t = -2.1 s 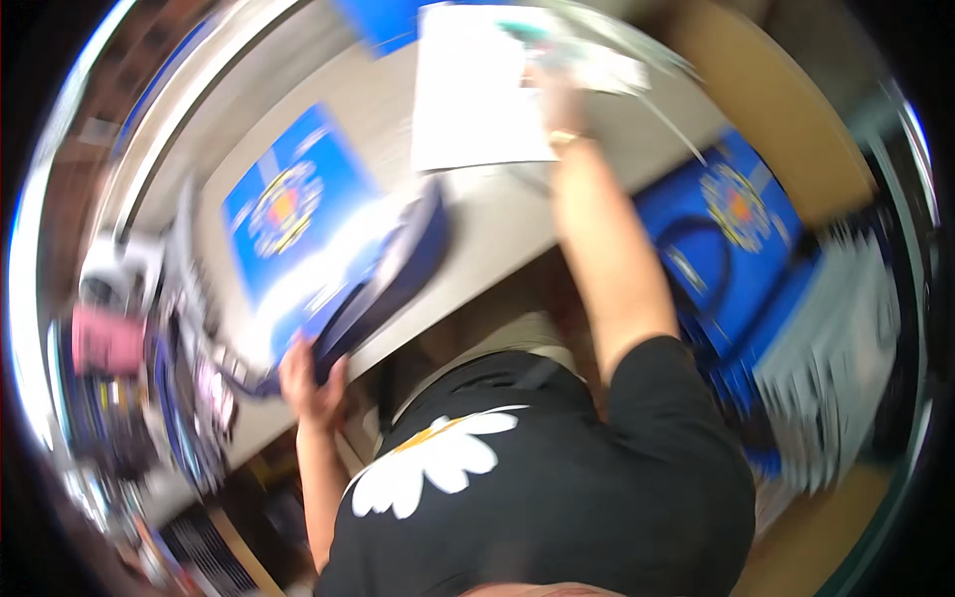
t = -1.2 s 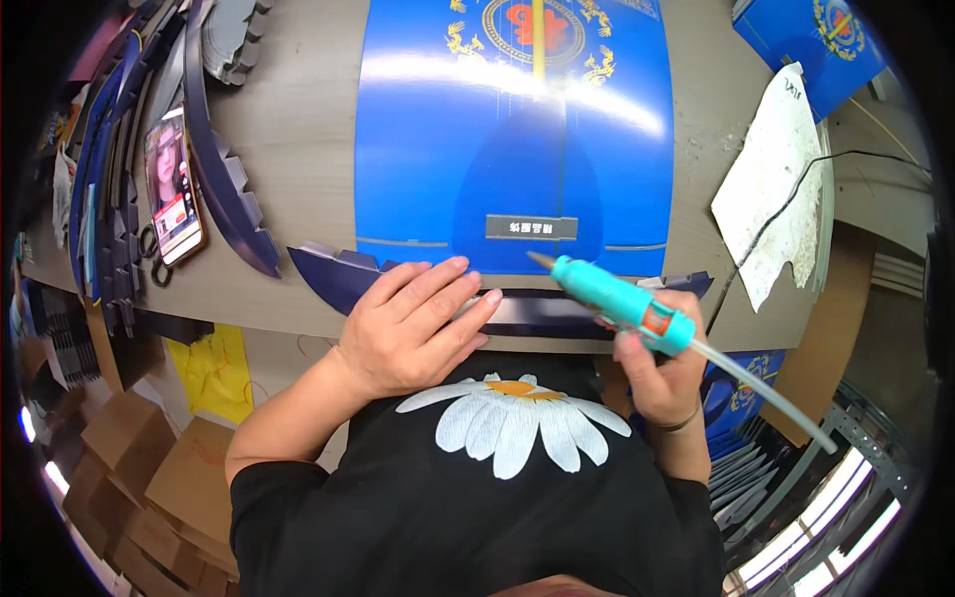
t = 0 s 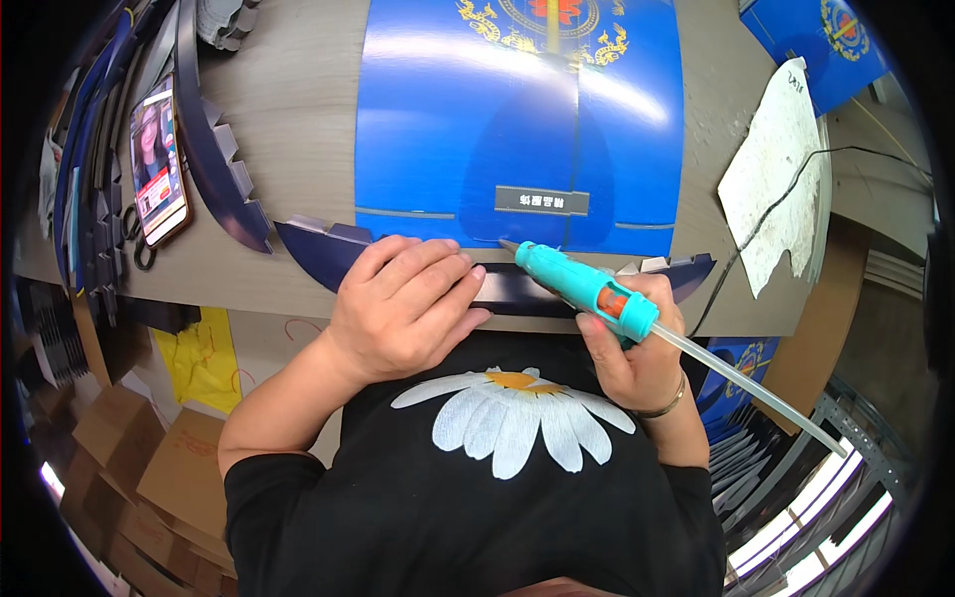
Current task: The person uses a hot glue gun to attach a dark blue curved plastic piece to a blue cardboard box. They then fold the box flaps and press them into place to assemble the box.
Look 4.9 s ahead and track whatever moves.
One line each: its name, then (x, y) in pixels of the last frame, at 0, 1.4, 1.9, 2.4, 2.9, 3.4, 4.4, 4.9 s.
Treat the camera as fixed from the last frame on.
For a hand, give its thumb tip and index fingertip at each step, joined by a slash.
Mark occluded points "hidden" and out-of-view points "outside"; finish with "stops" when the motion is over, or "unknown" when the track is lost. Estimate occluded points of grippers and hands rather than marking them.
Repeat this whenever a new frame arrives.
teal hot glue gun: (586, 288) (575, 294) (646, 293) (621, 291) (634, 288) (702, 258) (768, 171) (771, 179)
dark blue curved strip: (504, 290) (508, 285) (520, 286) (519, 284) (520, 284) (524, 285) (526, 319) (517, 256)
left hand: (471, 309)/(473, 276) (466, 304)/(472, 271) (467, 303)/(471, 272) (468, 302)/(469, 271) (464, 304)/(468, 270) (465, 303)/(475, 273) (455, 330)/(459, 318) (457, 275)/(470, 251)
right hand: (570, 316)/(605, 283) (564, 327)/(592, 301) (628, 317)/(659, 301) (608, 317)/(639, 301) (619, 314)/(648, 296) (700, 292)/(707, 268) (721, 212)/(747, 186) (575, 292)/(577, 253)

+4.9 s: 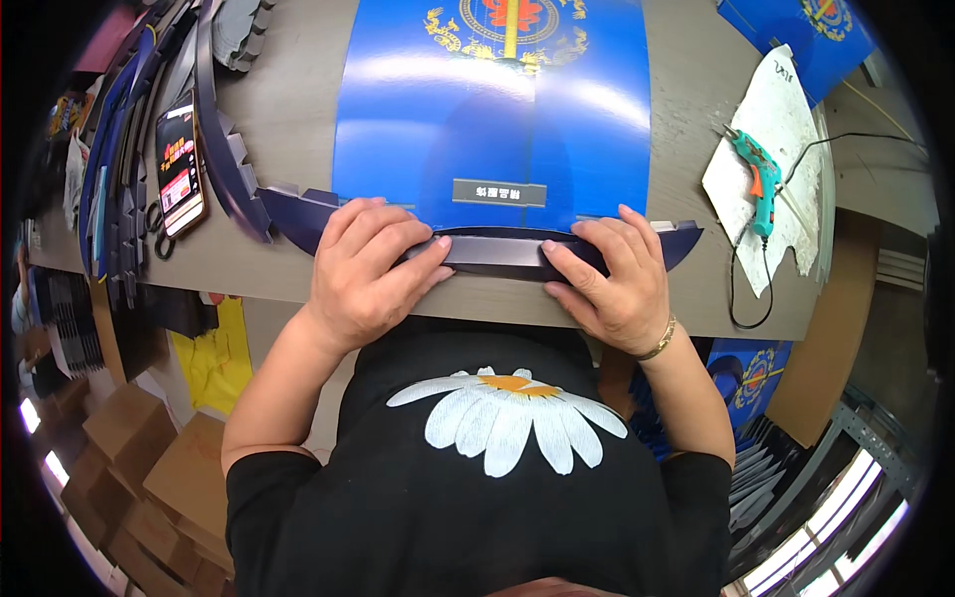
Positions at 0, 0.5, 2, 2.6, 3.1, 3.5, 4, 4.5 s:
dark blue curved strip: (492, 251) (489, 251) (466, 255) (486, 260) (488, 263) (486, 264) (483, 264) (477, 261)
left hand: (436, 269)/(443, 243) (416, 273)/(432, 239) (389, 241)/(409, 193) (408, 282)/(413, 208) (401, 281)/(416, 235) stops
right hand: (557, 288)/(551, 246) (553, 287)/(549, 243) (537, 293)/(523, 244) (554, 296)/(577, 266) (551, 300)/(569, 271) (552, 299)/(564, 267) (538, 302)/(553, 248) (531, 305)/(542, 244)

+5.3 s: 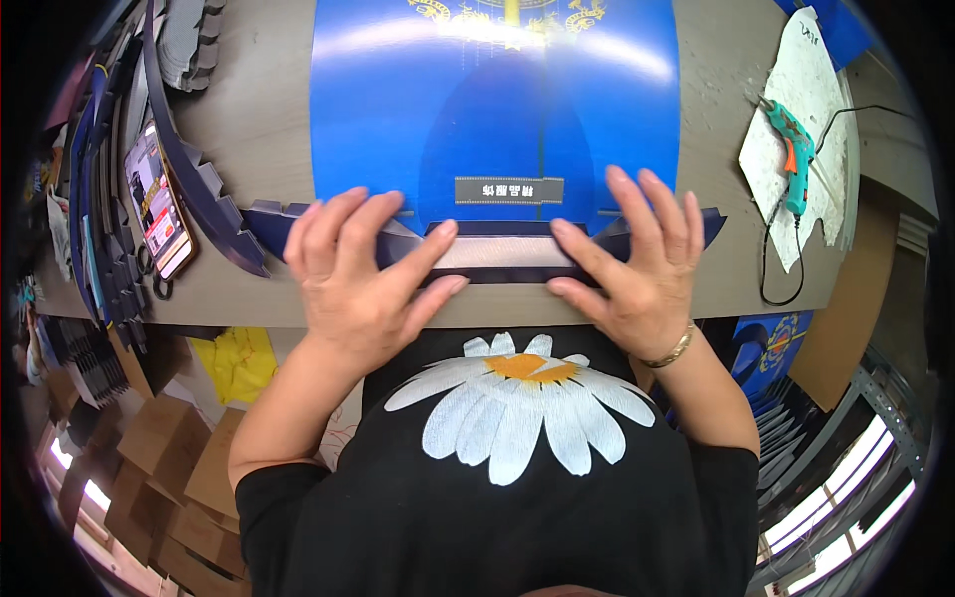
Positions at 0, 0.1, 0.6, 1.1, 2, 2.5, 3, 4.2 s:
dark blue curved strip: (503, 252) (504, 251) (490, 247) (499, 246) (495, 288) (486, 293) (492, 300) (442, 257)
blue cardboard panel with gold emblem: (497, 63) (497, 63) (497, 63) (497, 63) (515, 91) (512, 82) (523, 78) (535, 73)
left hand: (445, 279)/(443, 228) (438, 280)/(432, 234) (425, 275)/(412, 223) (409, 283)/(425, 213) (362, 247)/(412, 210) (381, 224)/(315, 137) (400, 191)/(398, 118) (343, 146)/(351, 89)
right hand: (558, 280)/(561, 226) (562, 282)/(568, 228) (561, 276)/(556, 222) (578, 272)/(582, 218) (571, 309)/(566, 267) (563, 322)/(558, 273) (564, 327)/(559, 280) (524, 291)/(520, 248)

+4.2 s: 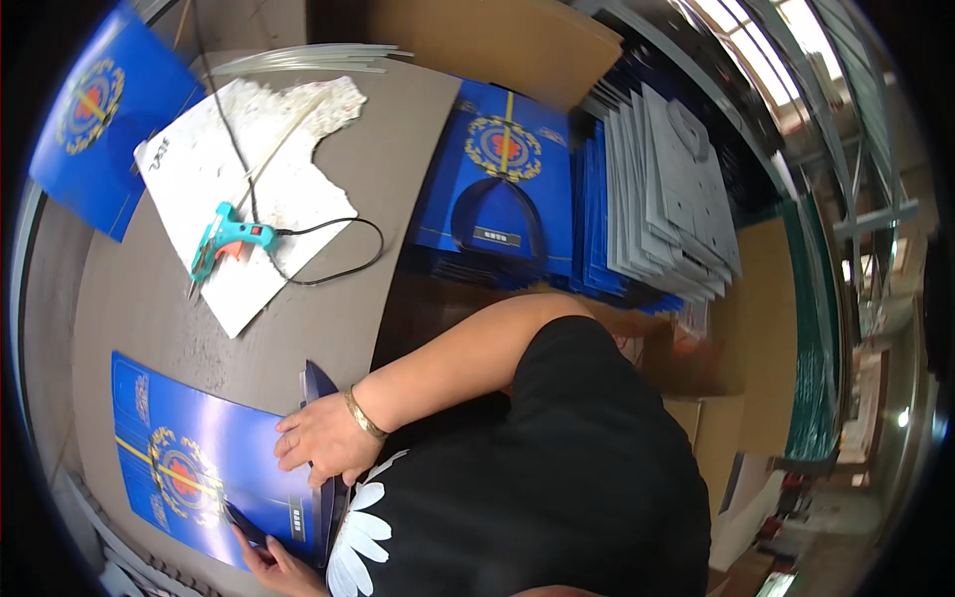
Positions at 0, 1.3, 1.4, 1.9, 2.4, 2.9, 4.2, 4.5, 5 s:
dark blue curved strip: (328, 515) (302, 488) (302, 489) (318, 486) (321, 512) stops
blue cardboard panel with gold emblem: (213, 470) (213, 470) (213, 470) (213, 470) (204, 483) (211, 488) (229, 482) stops
left hand: (260, 537)/(229, 524) (244, 503)/(211, 490) (250, 501)/(216, 488) (270, 501)/(237, 488) (285, 525)/(244, 510) (291, 529)/(249, 515) (266, 515)/(241, 506) (262, 515)/(238, 506) (312, 546)/(270, 547)
right hand: (350, 483)/(319, 479) (294, 458)/(288, 445) (289, 452)/(277, 438) (292, 441)/(239, 414) (293, 437)/(242, 414) (284, 453)/(240, 457) (262, 468)/(242, 467) (257, 468)/(240, 466) (270, 465)/(233, 450)

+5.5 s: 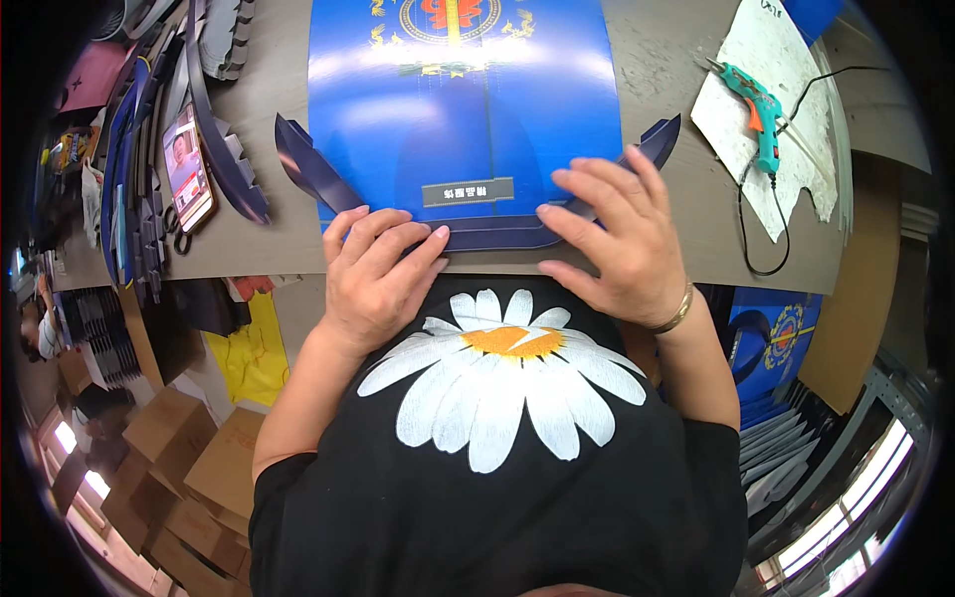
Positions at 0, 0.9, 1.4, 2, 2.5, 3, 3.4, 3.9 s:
dark blue curved strip: (486, 234) (482, 244) (452, 244) (429, 245) (429, 248) (429, 250) (475, 244) (457, 242)
blue cardboard panel with gold emblem: (463, 82) (463, 82) (463, 82) (451, 96) (453, 100) (454, 102) (453, 96) (450, 95)
left hand: (429, 261)/(439, 232) (422, 267)/(430, 241) (428, 261)/(425, 237) (394, 257)/(302, 208) (393, 260)/(300, 207) (393, 261)/(303, 205) (365, 261)/(324, 198) (373, 182)/(353, 120)
right hand: (556, 258)/(554, 212) (553, 235)/(534, 226) (475, 263)/(453, 238) (463, 263)/(442, 243) (483, 274)/(440, 245) (482, 277)/(440, 246) (606, 246)/(610, 187) (567, 164)/(603, 86)

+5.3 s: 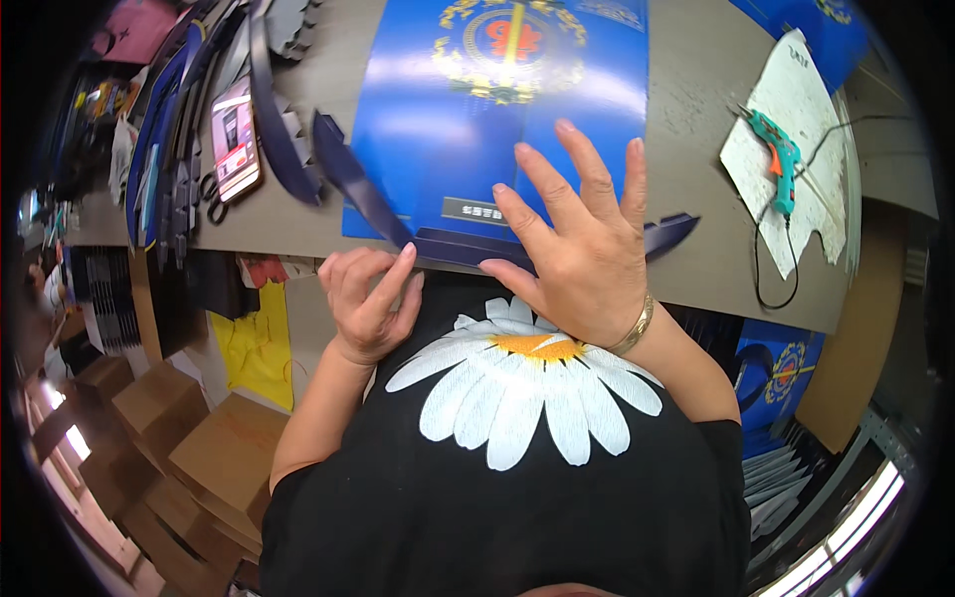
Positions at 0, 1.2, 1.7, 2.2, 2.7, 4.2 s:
dark blue curved strip: (466, 249) (487, 217) (497, 237) (543, 255) (560, 240) (561, 225)
blue cardboard panel with gold emblem: (500, 112) (487, 120) (495, 107) (521, 102) (548, 117) (560, 121)
left hand: (411, 278)/(407, 242) (445, 254)/(451, 225) (433, 268)/(435, 246) (529, 280)/(569, 237) (537, 242)/(567, 227) (537, 221)/(600, 193)
right hand: (495, 271)/(504, 208) (476, 215)/(479, 209) (532, 263)/(530, 215) (592, 288)/(604, 245) (629, 273)/(636, 264) (577, 249)/(577, 247)

